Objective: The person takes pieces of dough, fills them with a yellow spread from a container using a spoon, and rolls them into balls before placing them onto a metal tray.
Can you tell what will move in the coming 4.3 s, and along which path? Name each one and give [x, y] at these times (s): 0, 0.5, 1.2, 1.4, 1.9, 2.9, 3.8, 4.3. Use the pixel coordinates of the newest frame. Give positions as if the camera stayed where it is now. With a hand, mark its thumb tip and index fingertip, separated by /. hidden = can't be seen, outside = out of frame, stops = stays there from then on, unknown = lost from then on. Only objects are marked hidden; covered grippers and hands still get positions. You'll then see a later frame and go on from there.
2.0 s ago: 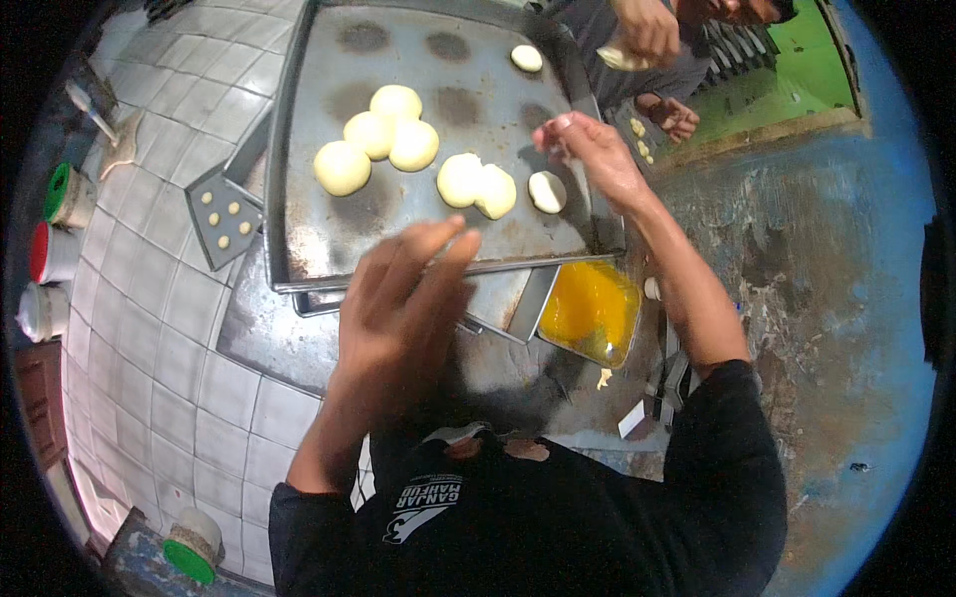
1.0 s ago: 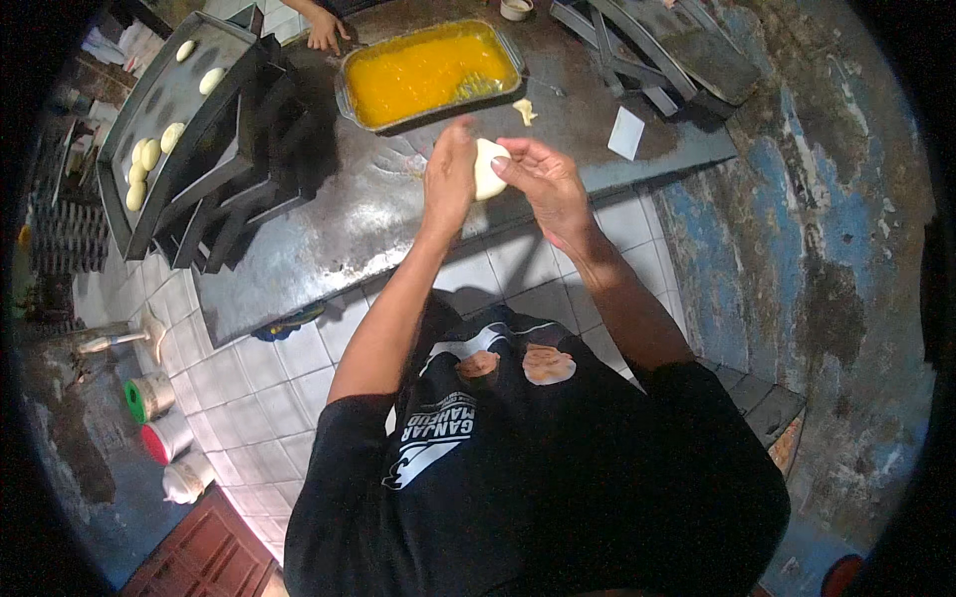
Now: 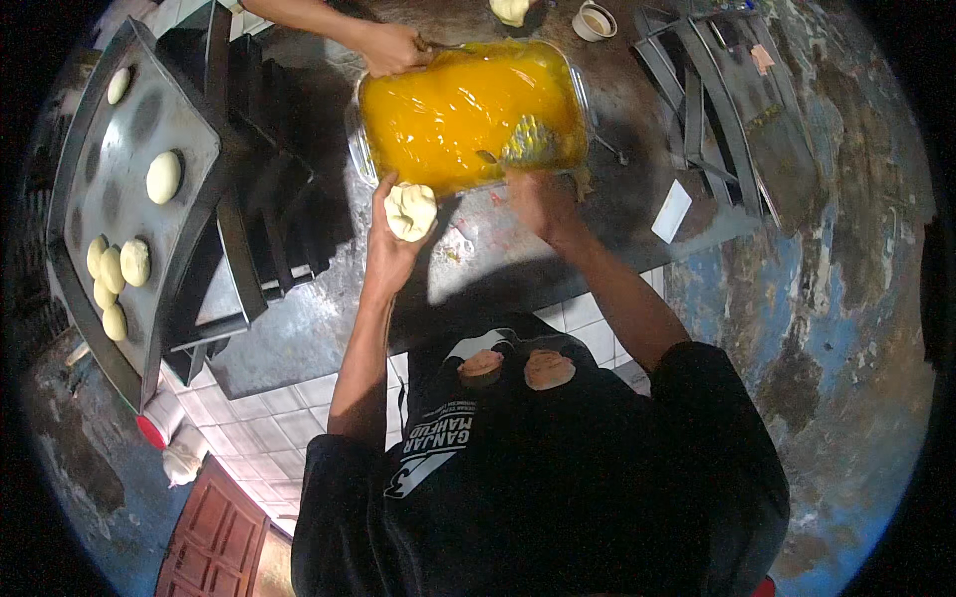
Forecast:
pale dough ball: [409, 210] [421, 171] [535, 300] [558, 314] [559, 349] [289, 351] [160, 183] [132, 120]
pale dough ball: [134, 261] [134, 261] [134, 261] [134, 261] [134, 261] [134, 261] [134, 261] [334, 351]
small metal spoon: [497, 163] [453, 168] [512, 244] [532, 270] [581, 341] hidden hidden hidden
left hand: [435, 221]/[403, 181] [442, 173]/[410, 150] [559, 297]/[535, 266] [593, 333]/[573, 301] [591, 360]/[577, 328] [227, 403]/[230, 337] [167, 416]/[139, 404] [285, 392]/[321, 379]
right hand: [510, 187]/[511, 181] [487, 204]/[481, 186] [568, 333]/[555, 321] [607, 336]/[620, 316] [590, 363]/[603, 312] [244, 415]/[246, 398] [98, 195]/[116, 177] [343, 409]/[321, 381]

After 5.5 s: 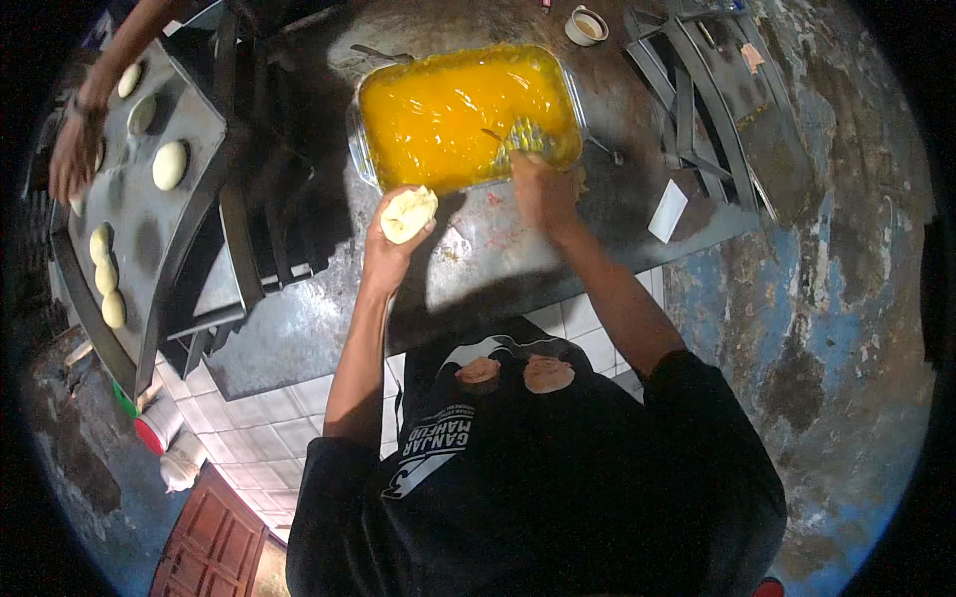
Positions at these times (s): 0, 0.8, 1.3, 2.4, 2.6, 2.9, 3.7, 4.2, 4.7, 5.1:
pale dough ball: [408, 213] [429, 188] [529, 282] [411, 414] [353, 393] [173, 324] [137, 248] stops
pale dough ball: [100, 243] [100, 243] [100, 243] [100, 243] [100, 243] [100, 243] [118, 207] [206, 322] [545, 334] [468, 298]
small metal spoon: [500, 142] [504, 224] [521, 226] stops
left hand: [435, 225]/[418, 193] [440, 203]/[428, 177] [572, 311]/[548, 280] [453, 425]/[429, 374] [295, 456]/[299, 352] [153, 404]/[122, 359] [108, 335]/[86, 314] [156, 318]/[184, 289] [504, 328]/[498, 311] [495, 316]/[477, 276]
right hand: [515, 169]/[516, 171] [513, 266]/[510, 245] [602, 329]/[609, 306] [455, 454]/[428, 428] [362, 477]/[335, 421] [144, 368]/[150, 348] [97, 200]/[113, 188] [200, 342]/[183, 293] [549, 335]/[547, 314] [532, 255]/[532, 247]

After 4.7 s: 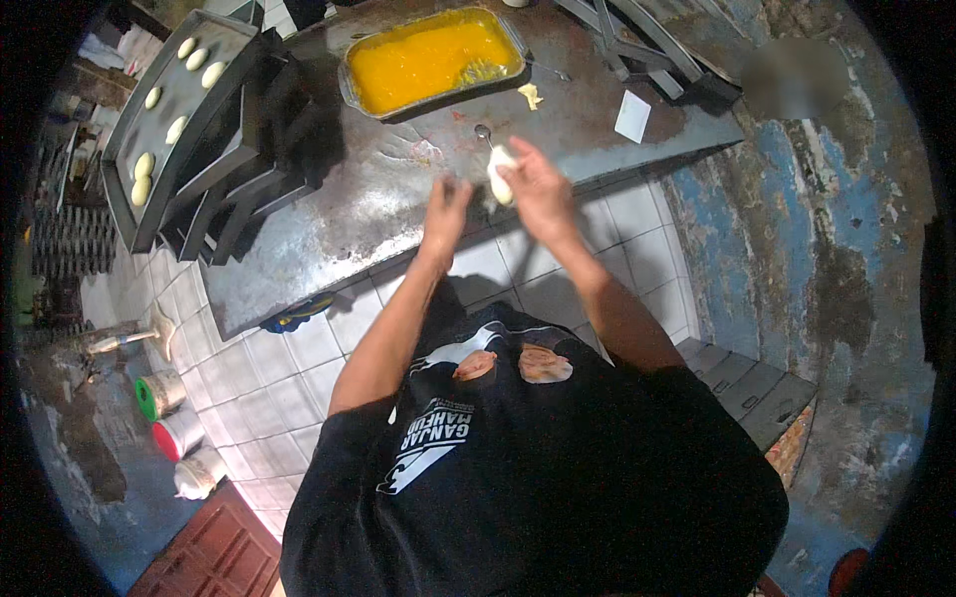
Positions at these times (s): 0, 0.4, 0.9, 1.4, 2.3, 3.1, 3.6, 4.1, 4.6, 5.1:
pale dough ball: [500, 175] [436, 178] [370, 113] [398, 92] [503, 192] [402, 235] [219, 196] [165, 173] [137, 161] [137, 161]
pale dough ball: [140, 190] [140, 190] [140, 190] [140, 190] [140, 190] [140, 190] [140, 190] [140, 190] [145, 191] [354, 199]
small metal spoon: [485, 139] [494, 149] [440, 81] [418, 100] [481, 146] stops
left hand: [463, 182]/[462, 179] [460, 187]/[442, 157] [388, 111]/[376, 96] [414, 90]/[386, 78] [531, 182]/[525, 173] [435, 231]/[426, 199] [162, 203]/[182, 165] [153, 312]/[146, 308] [138, 287]/[128, 278] [323, 180]/[353, 191]
right hand: [501, 168]/[499, 157] [505, 164]/[505, 158] [457, 91]/[457, 85] [428, 110]/[419, 99] [536, 193]/[538, 164] [416, 236]/[397, 203] [175, 199]/[190, 208] [148, 170]/[144, 156] [158, 184]/[155, 175] [361, 212]/[360, 200]

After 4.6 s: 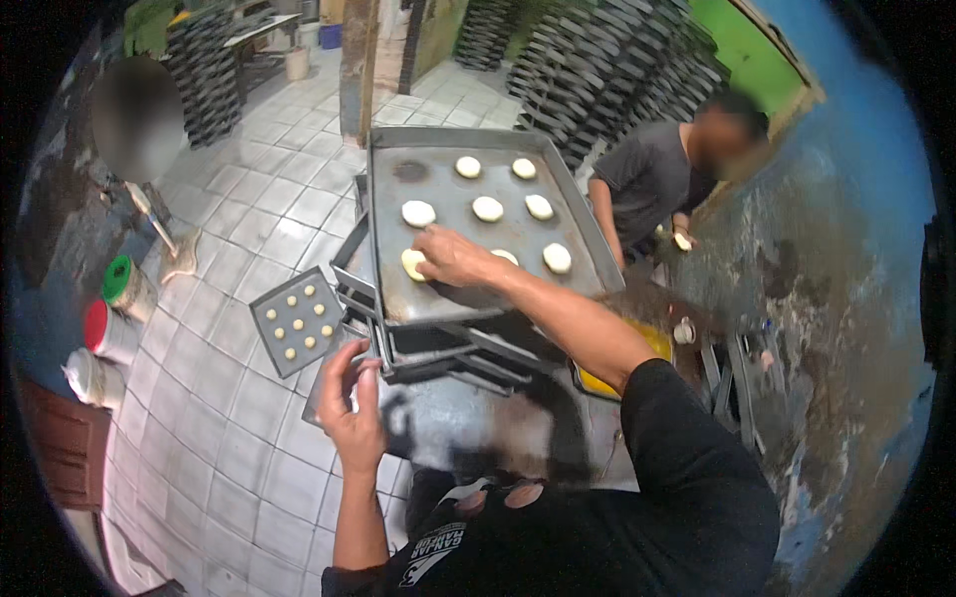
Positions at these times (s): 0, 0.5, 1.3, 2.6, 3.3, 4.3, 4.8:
pale dough ball: [415, 264] [617, 478] [593, 436] [621, 435] [646, 494] [510, 429] [463, 347]
left hand: [366, 372]/[355, 343] [607, 455]/[604, 466] [598, 452]/[595, 430] [628, 452]/[632, 426] [672, 503]/[668, 481] [517, 428]/[517, 381] [327, 400]/[307, 374]
right hand: [420, 266]/[418, 249] [604, 483]/[599, 471] [603, 451]/[605, 451] [634, 431]/[639, 418] [668, 498]/[663, 488] [519, 422]/[491, 428] [417, 292]/[400, 260]

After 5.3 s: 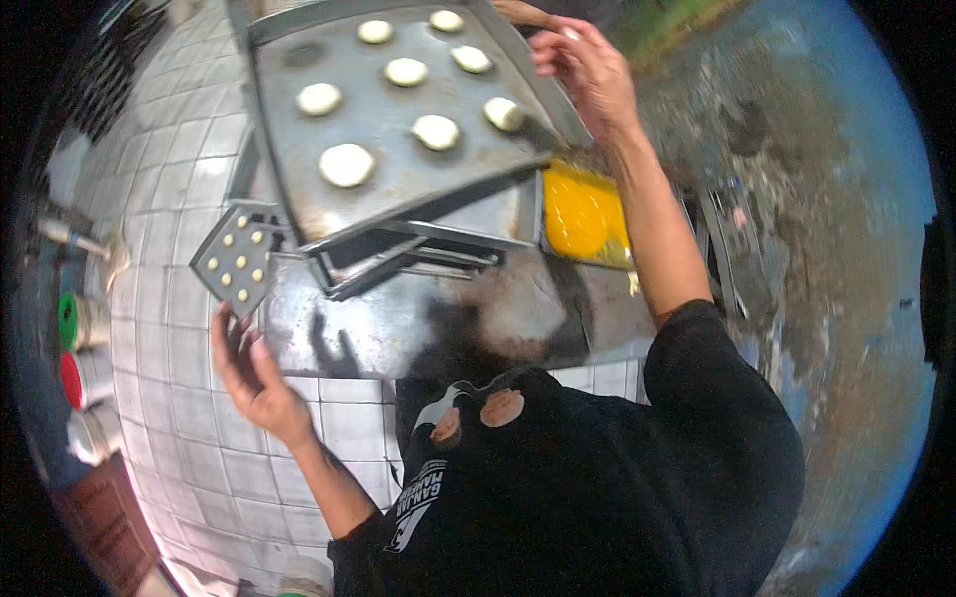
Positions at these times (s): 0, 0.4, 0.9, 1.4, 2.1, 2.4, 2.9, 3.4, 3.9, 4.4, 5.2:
pale dough ball: [471, 58] [471, 58] [471, 58] [467, 60] [98, 210] [137, 252] [230, 229] [240, 226] stops
pale dough ball: [435, 131] [435, 131] [435, 131] [433, 132] [131, 298] [163, 292] [252, 254] [262, 251] stops
pale dough ball: [318, 99] [318, 99] [318, 99] [313, 101] [90, 355] [137, 337] [228, 287] [240, 283] stops
pale dough ball: [347, 164] [347, 164] [347, 164] [346, 164] [132, 376] [165, 340] [250, 283] [263, 279] stops
pale dough ball: hidden hidden hidden hidden [454, 150] [454, 150] [454, 150] [454, 150] [454, 150] [473, 144] [495, 434]
square metal baking tray: [400, 101] [400, 101] [400, 101] [391, 91] [105, 287] [140, 296] [231, 261] [236, 255] stops
left hand: [255, 343]/[220, 314] [248, 381]/[219, 352] [221, 178]/[197, 164] [292, 122]/[306, 124] [109, 401]/[111, 391] [155, 364]/[148, 363] [240, 305]/[236, 310] [243, 309]/[249, 309] [161, 280]/[166, 275] [173, 348]/[169, 328] [482, 412]/[490, 414]
right hand: [565, 35]/[546, 24] [579, 229]/[578, 206] [604, 154]/[589, 120] [460, 151]/[443, 100] [271, 373]/[258, 358] [265, 311]/[267, 287] [259, 309]/[276, 291] [269, 315]/[274, 294] [221, 348]/[221, 339] [474, 133]/[493, 148] [491, 449]/[495, 428]

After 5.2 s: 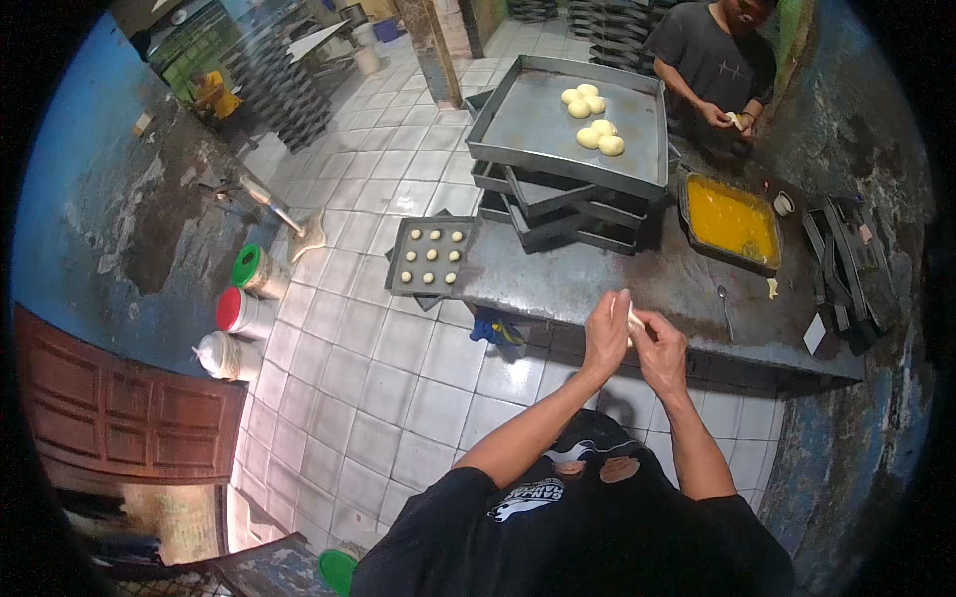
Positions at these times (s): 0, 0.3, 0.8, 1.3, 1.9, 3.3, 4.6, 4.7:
pale dough ball: [633, 318] [651, 336] [692, 365] [679, 298] [680, 248] [767, 315] [545, 120] [521, 125]
small metal spoon: [726, 309] [726, 309] [718, 296] [707, 298] [720, 268] [730, 298] stops
left hand: [624, 294]/[631, 309] [639, 312]/[641, 304] [707, 374]/[699, 352] [697, 307]/[681, 282] [694, 256]/[685, 241] [781, 309]/[770, 299] [542, 194]/[510, 182] [516, 217]/[492, 207]
right hand: [629, 333]/[634, 315] [664, 340]/[658, 323] [719, 314]/[718, 311] [722, 309]/[721, 309] [735, 262]/[732, 266] [780, 317]/[778, 306] [534, 126]/[543, 124] [516, 134]/[519, 118]

